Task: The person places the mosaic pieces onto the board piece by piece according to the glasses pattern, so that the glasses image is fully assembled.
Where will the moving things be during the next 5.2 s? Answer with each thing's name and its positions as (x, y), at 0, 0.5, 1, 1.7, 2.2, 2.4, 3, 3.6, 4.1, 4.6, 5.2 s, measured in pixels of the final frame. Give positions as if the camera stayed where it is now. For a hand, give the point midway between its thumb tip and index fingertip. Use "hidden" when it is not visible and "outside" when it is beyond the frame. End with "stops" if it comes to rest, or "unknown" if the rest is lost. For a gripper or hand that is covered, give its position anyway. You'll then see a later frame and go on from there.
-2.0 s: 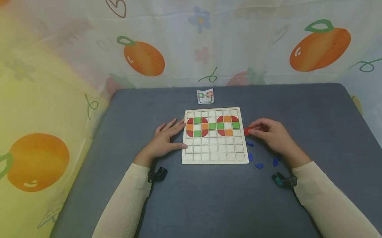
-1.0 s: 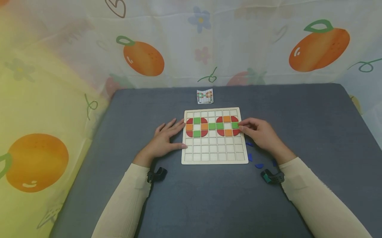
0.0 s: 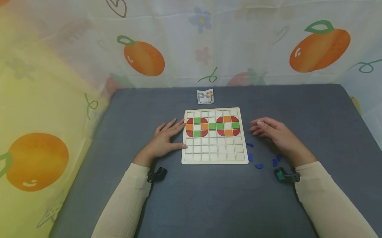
blue semicircle mosaic piece: (249, 144) (249, 144) (252, 143) (251, 139) (250, 134) (249, 132) (229, 138) (199, 145) (191, 141) stops
right hand: (249, 124) (245, 138) (244, 143) (246, 141) (246, 135) (245, 134) (226, 140) (196, 146) (188, 142) stops

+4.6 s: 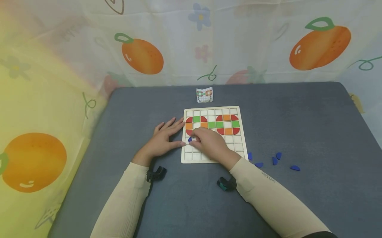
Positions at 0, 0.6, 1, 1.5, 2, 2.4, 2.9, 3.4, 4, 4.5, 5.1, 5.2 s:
blue semicircle mosaic piece: (250, 156) (250, 156) (250, 156) (250, 156) (250, 156) (250, 156) (250, 156) (250, 156) (251, 152) (251, 151) (250, 147) (250, 146)
right hand: (186, 140) (186, 139) (186, 137) (198, 124) (222, 122) (244, 122) (247, 140) (245, 156) (246, 152) (246, 152) (246, 149) (246, 148)

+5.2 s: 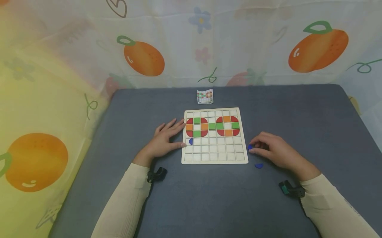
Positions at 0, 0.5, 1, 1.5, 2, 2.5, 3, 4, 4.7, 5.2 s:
blue semicircle mosaic piece: (250, 147) (244, 146) (220, 152) (199, 153) (190, 149) stops
right hand: (246, 149) (240, 149) (217, 153) (196, 155) (187, 150) (185, 150) (187, 150) (211, 140) (247, 133) (247, 147)

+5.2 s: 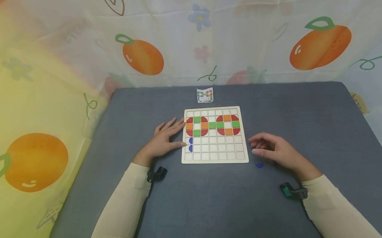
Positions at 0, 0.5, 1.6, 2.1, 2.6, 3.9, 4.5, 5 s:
blue semicircle mosaic piece: (260, 165) (259, 164) (253, 148) (246, 148) (228, 155) (196, 154) stops
right hand: (247, 146) (252, 161) (250, 150) (243, 150) (225, 156) (193, 156) (193, 155) (194, 146)

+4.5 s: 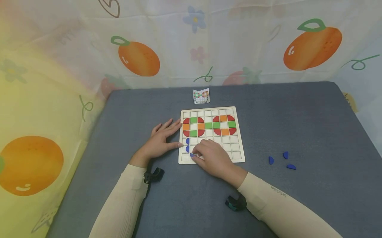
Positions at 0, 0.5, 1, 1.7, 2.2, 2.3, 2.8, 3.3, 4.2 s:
blue semicircle mosaic piece: (271, 160) (271, 160) (271, 160) (271, 160) (271, 160) (271, 160) (271, 160) (271, 160) (269, 153)
right hand: (189, 156) (190, 146) (204, 132) (233, 129) (255, 127) (260, 127) (274, 132) (265, 154) (264, 155)

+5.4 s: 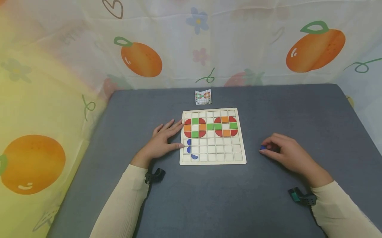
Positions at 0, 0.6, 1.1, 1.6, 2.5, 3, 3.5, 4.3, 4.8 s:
blue semicircle mosaic piece: (263, 147) (246, 142) (236, 140) stops
blue semicircle mosaic piece: (287, 157) (287, 157) (287, 157) (287, 157) (287, 157) (287, 157) (287, 157) (287, 157) (284, 149)
right hand: (257, 150) (241, 144) (231, 142) (235, 142) (235, 141) (251, 129) (274, 131) (281, 153) (279, 150)

